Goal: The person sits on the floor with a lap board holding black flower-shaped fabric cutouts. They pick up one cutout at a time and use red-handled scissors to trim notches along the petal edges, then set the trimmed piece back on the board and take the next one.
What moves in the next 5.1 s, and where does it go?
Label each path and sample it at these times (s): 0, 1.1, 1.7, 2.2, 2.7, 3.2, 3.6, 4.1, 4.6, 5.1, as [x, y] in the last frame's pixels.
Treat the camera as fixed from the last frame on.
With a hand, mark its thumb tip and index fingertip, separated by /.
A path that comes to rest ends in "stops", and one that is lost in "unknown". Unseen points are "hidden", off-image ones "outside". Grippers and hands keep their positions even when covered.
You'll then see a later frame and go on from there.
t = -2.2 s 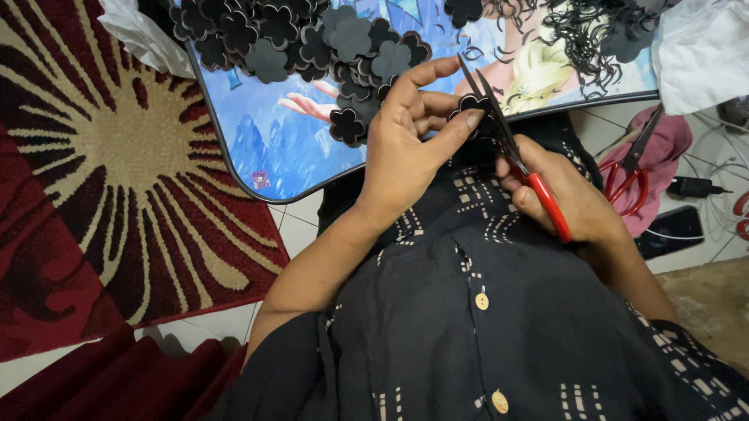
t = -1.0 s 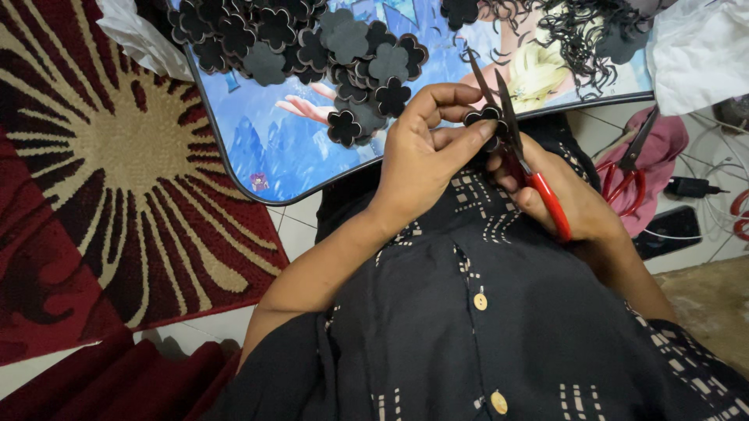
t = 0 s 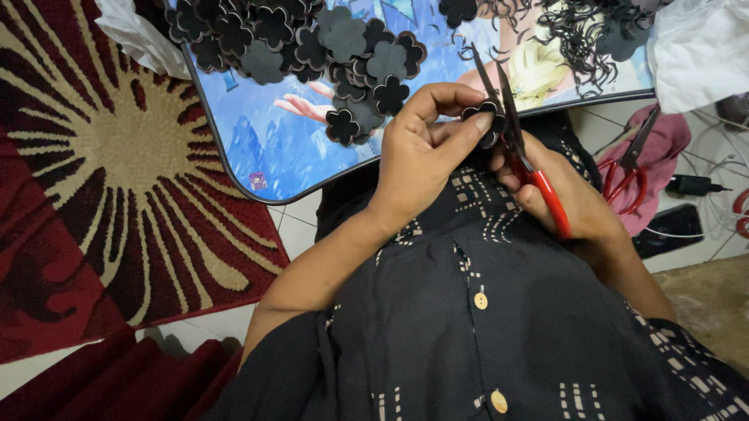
black flower-shaped fabric cutout: [485, 122] [486, 123] [490, 125] [489, 123] [474, 121] [466, 117] [459, 117] [456, 113] [468, 85] [472, 93]
left hand: [480, 125]/[476, 100] [482, 124]/[478, 103] [490, 126]/[484, 101] [488, 126]/[478, 89] [477, 127]/[462, 81] [466, 120]/[449, 73] [459, 118]/[442, 68] [457, 114]/[439, 65] [466, 91]/[459, 58] [469, 99]/[458, 63]
right hand: [519, 195]/[495, 161] [510, 189]/[504, 174] [522, 193]/[487, 150] [526, 193]/[495, 146] [522, 195]/[512, 180] [516, 195]/[519, 188] [515, 197]/[525, 190] [516, 200]/[515, 189] [524, 191]/[499, 161] [522, 184]/[498, 161]

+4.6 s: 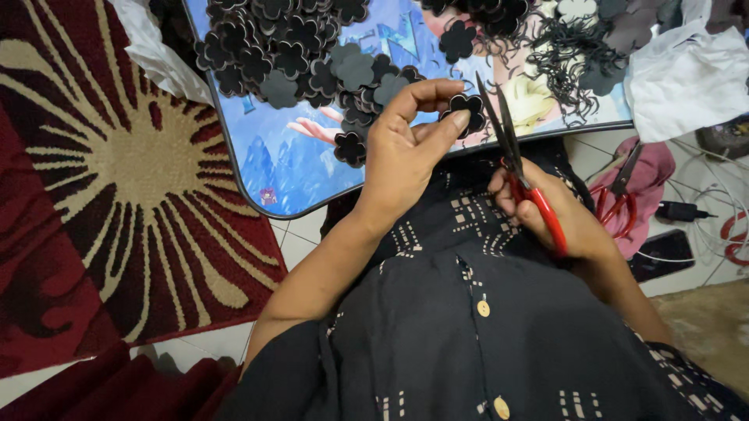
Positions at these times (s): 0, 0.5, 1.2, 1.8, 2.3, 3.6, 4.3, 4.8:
black flower-shaped fabric cutout: [465, 113] [468, 121] [467, 123] [476, 130] [482, 138] [484, 147] [470, 153] [470, 130]
left hand: [463, 119]/[456, 89] [465, 126]/[455, 94] [467, 125]/[450, 83] [475, 131]/[472, 109] [481, 137]/[472, 123] [480, 147]/[474, 127] [469, 150]/[462, 131] [468, 131]/[453, 98]
right hand: [518, 212]/[494, 184] [515, 205]/[493, 184] [513, 209]/[491, 185] [507, 210]/[488, 179] [511, 209]/[489, 171] [513, 214]/[500, 192] [501, 216]/[513, 204] [512, 210]/[494, 183]

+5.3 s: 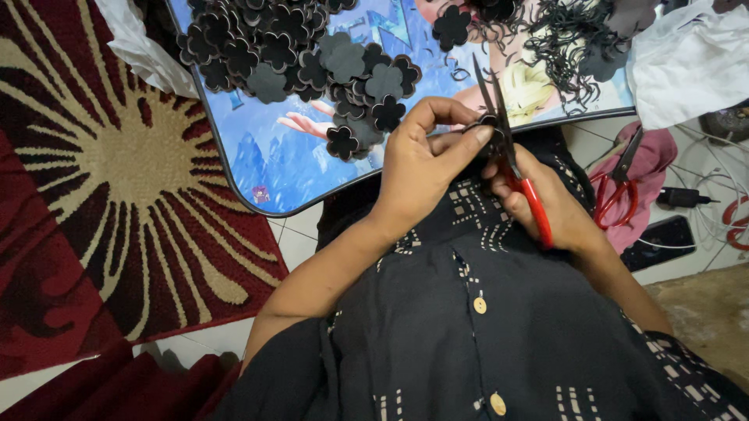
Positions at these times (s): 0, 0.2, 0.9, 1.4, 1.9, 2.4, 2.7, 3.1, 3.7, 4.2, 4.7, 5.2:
red-handled scissors: [514, 167] [515, 170] [513, 170] [512, 172] [526, 158] [525, 141] [517, 137] [524, 163] [525, 165] [527, 168] [525, 163] [524, 162]
black flower-shaped fabric cutout: [486, 132] [483, 131] [483, 135] [478, 138] [468, 122] [461, 108] [463, 80] [490, 111] [491, 125] stops
left hand: [477, 134]/[467, 118] [480, 133]/[467, 120] [480, 136]/[465, 124] [476, 137]/[464, 121] [465, 123]/[456, 105] [458, 110]/[450, 85] [466, 81]/[464, 56] [487, 112]/[481, 92] [490, 127]/[483, 104] [492, 131]/[485, 108] [498, 130]/[492, 107] [497, 128]/[493, 106]
right hand: [507, 202]/[489, 170] [513, 203]/[488, 169] [505, 199]/[494, 174] [505, 200]/[501, 186] [528, 179]/[509, 179] [531, 165]/[505, 166] [526, 164]/[498, 163] [530, 200]/[492, 166] [529, 200]/[491, 166] [536, 209]/[490, 162] [526, 196]/[492, 149] [523, 195]/[495, 156]

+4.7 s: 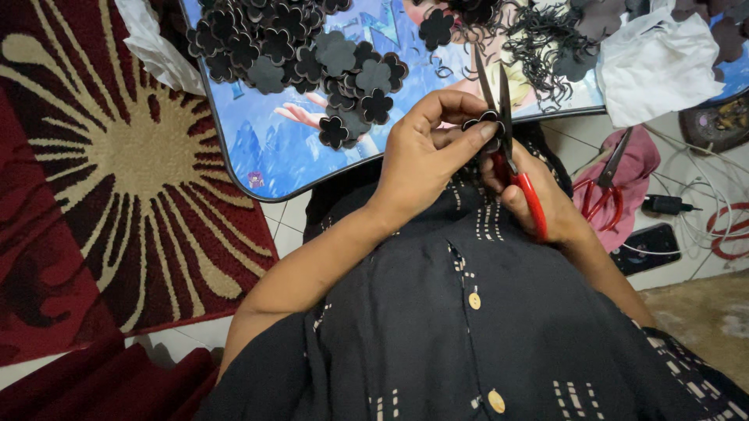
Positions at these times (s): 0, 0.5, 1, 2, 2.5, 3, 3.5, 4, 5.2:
red-handled scissors: [510, 164] [509, 162] [510, 161] [520, 137] [522, 133] [531, 117] [543, 116] [553, 120] [509, 140]
black flower-shaped fabric cutout: [376, 106] [376, 106] [376, 106] hidden hidden hidden hidden hidden [390, 103]
right hand: [509, 193]/[481, 151] [505, 191]/[483, 158] [508, 191]/[493, 172] [524, 164]/[494, 158] [526, 161]/[495, 155] [540, 154]/[503, 151] [559, 132]/[507, 142] [570, 133]/[517, 141] [511, 162]/[487, 156]

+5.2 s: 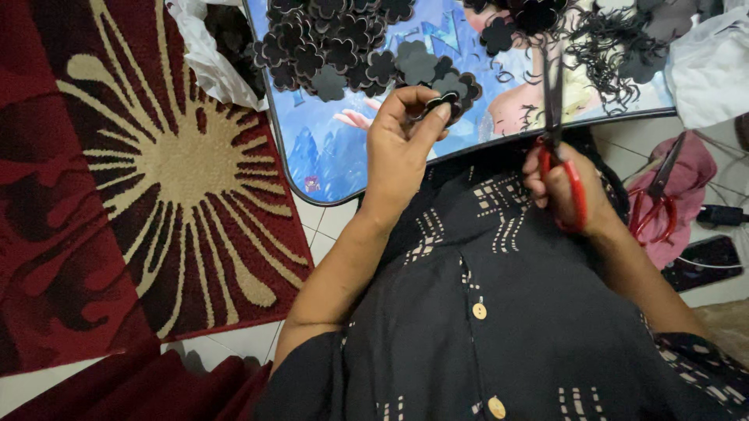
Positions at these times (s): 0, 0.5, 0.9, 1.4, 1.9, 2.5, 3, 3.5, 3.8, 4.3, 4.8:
red-handled scissors: [554, 149] [526, 171] [525, 170] [530, 170] [530, 171] [529, 173] [530, 174] [535, 171] stops
black flower-shaped fabric cutout: [442, 109] [488, 113] [492, 124] [497, 128] [497, 129] [491, 126] [488, 119] [500, 129] stops
left hand: [444, 110]/[437, 95] [487, 121]/[482, 95] [488, 133]/[482, 113] [493, 137]/[486, 117] [493, 138]/[485, 119] [488, 137]/[481, 116] [487, 130]/[479, 107] [498, 136]/[491, 113] stops
right hand: [558, 170]/[528, 166] [523, 206]/[494, 175] [522, 200]/[498, 170] [524, 200]/[505, 178] [526, 201]/[509, 183] [526, 202]/[513, 189] [525, 200]/[513, 191] [532, 202]/[508, 175] [534, 202]/[511, 180] [536, 203]/[510, 176] [536, 204]/[515, 182]

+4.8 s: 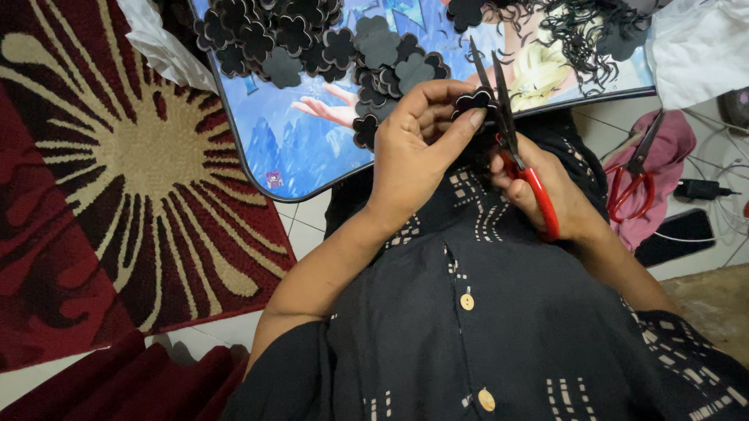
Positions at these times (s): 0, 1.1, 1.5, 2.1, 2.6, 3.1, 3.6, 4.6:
black flower-shaped fabric cutout: [475, 109] [464, 97] [463, 97] [483, 110] [488, 114] [493, 118] [488, 118] [487, 123]
left hand: [475, 117]/[470, 91] [458, 107]/[448, 77] [455, 104]/[441, 73] [482, 118]/[474, 86] [488, 122]/[482, 99] [495, 127]/[488, 107] [489, 121]/[485, 103] [486, 126]/[484, 103]
right hand: [514, 189]/[495, 163] [502, 189]/[503, 178] [497, 190]/[505, 180] [515, 185]/[489, 156] [528, 192]/[487, 159] [521, 184]/[491, 156] [516, 185]/[496, 165] [516, 188]/[497, 164]

